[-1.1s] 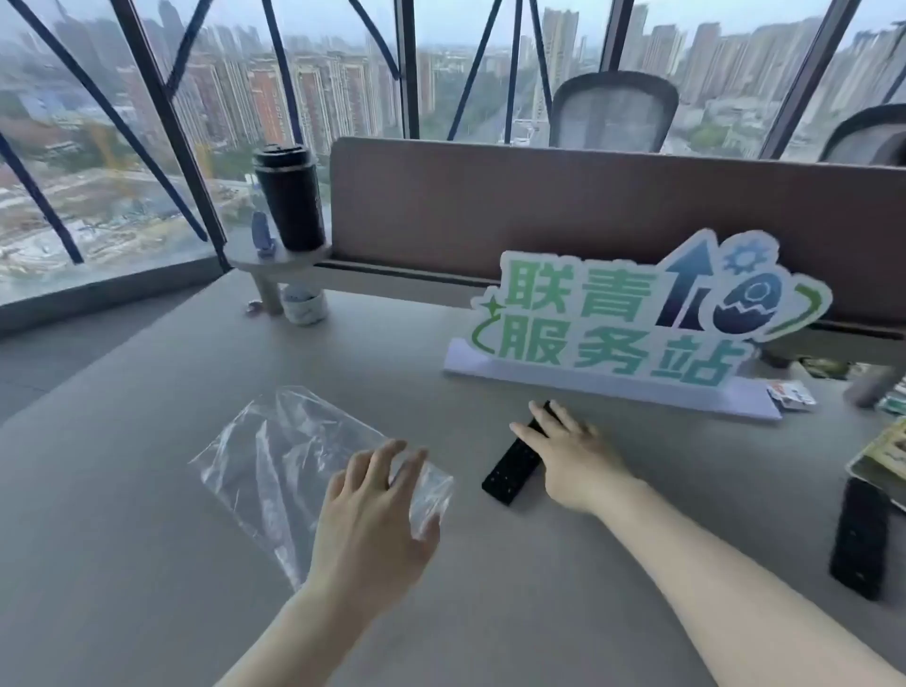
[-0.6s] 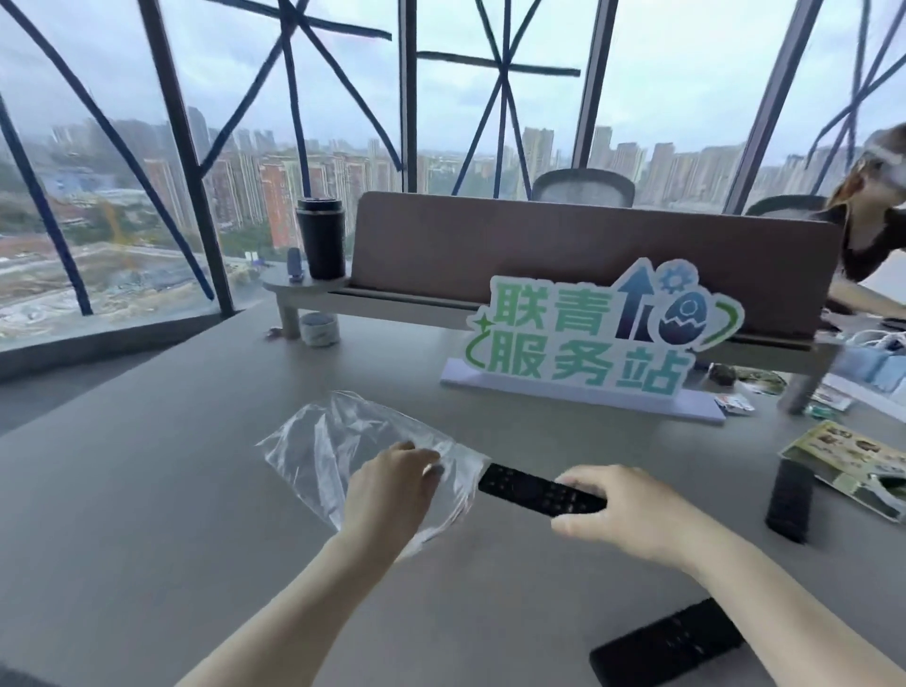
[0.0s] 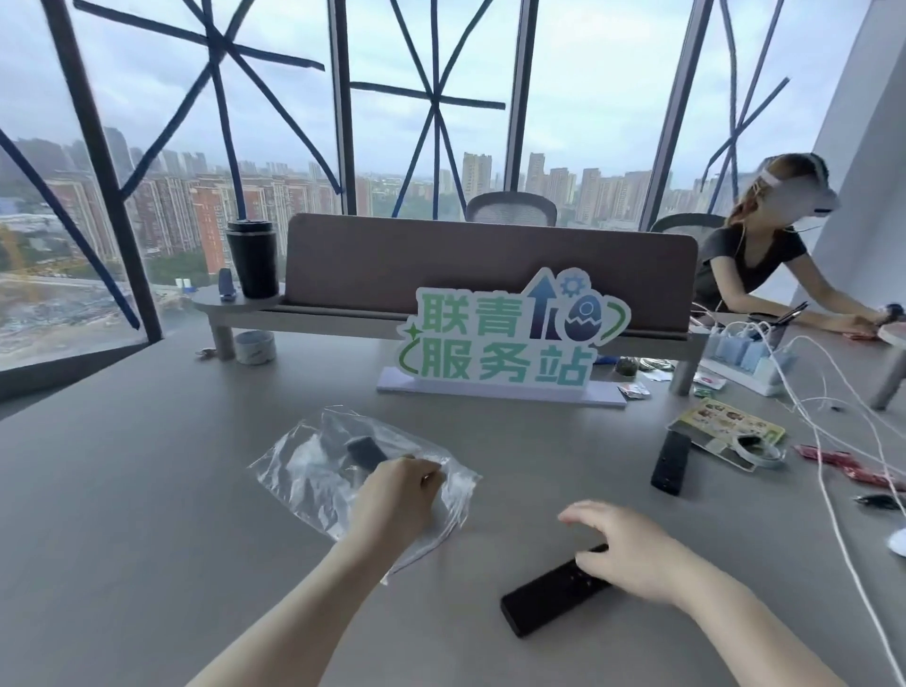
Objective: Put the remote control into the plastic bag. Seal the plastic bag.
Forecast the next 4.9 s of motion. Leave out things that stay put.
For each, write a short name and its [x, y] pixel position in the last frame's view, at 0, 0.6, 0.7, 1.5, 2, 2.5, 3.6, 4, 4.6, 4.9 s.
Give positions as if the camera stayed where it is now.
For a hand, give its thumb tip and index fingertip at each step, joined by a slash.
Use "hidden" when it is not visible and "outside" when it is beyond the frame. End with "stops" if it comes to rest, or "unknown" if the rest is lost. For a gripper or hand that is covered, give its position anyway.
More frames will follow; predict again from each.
clear zip plastic bag: [361, 482] [427, 491] [431, 494] [445, 485] [435, 495] [423, 506] [486, 491] [493, 437] [540, 495] [548, 501]
black remote control: [377, 462] [377, 462] [377, 462] [377, 462] hidden hidden hidden [467, 499] [493, 560] [499, 557]
black remote control: [563, 589] [617, 557] [564, 541] [380, 492] [380, 492] [380, 492] [419, 499] [439, 502] [460, 555] [468, 550]
black remote control: [671, 462] [671, 462] [671, 462] [668, 457] [574, 545] [462, 532] [500, 515] [519, 506] [553, 590] [562, 591]
left hand: [437, 470]/[439, 488] [511, 461]/[512, 470] [519, 459]/[513, 471] [520, 451]/[528, 465] [515, 456]/[515, 454] [493, 484]/[494, 486] [438, 484]/[428, 503] [397, 337]/[394, 347] [458, 346]/[469, 336] [470, 346]/[470, 358]
right hand: [582, 560]/[554, 526] [642, 571]/[650, 558] [592, 549]/[597, 539] [650, 471]/[675, 486] [608, 537]/[611, 568] [505, 505]/[513, 470] [578, 424]/[560, 411] [596, 328]/[586, 323] [499, 348]/[507, 354] [498, 341]/[512, 349]

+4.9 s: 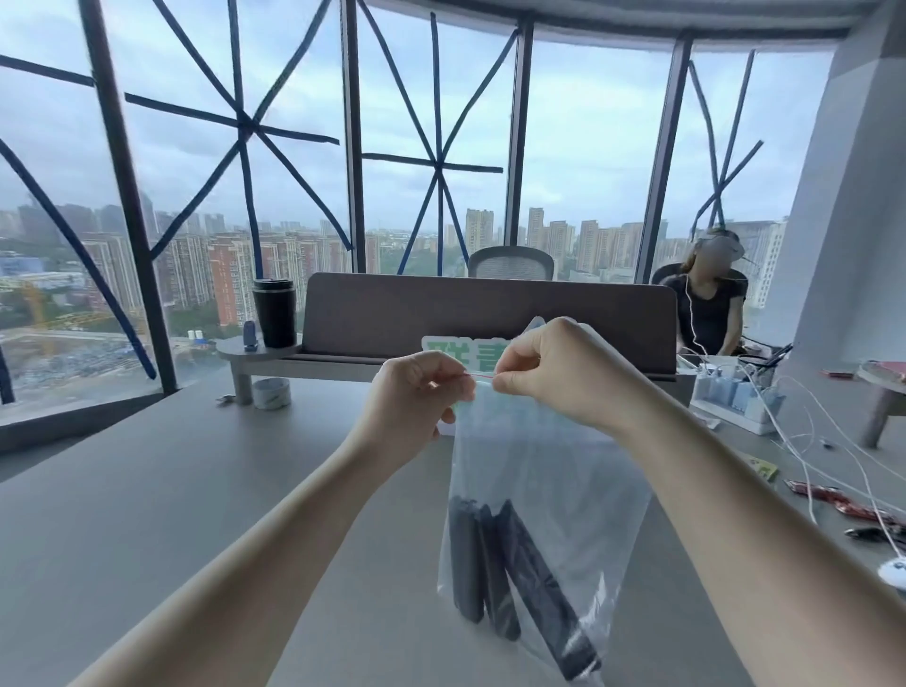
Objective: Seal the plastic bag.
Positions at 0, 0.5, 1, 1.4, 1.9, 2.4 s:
clear zip plastic bag: [535, 517] [518, 500] [507, 490] [457, 459] [411, 451] [306, 374]
black remote control: [495, 572] [475, 569] [465, 561] [414, 529] [377, 514] [288, 412]
black remote control: [466, 559] [442, 558] [433, 551] [385, 520] [347, 509] [272, 413]
black remote control: [545, 589] [524, 585] [512, 577] [459, 538] [422, 521] [317, 412]
left hand: [466, 384]/[466, 394] [465, 370]/[462, 382] [462, 362]/[458, 375] [394, 340]/[400, 345] [325, 347]/[332, 348] [228, 316]/[234, 316]
right hand: [488, 380]/[500, 386] [481, 358]/[484, 372] [477, 354]/[483, 366] [522, 359]/[525, 370] [500, 352]/[517, 368] [353, 308]/[364, 324]

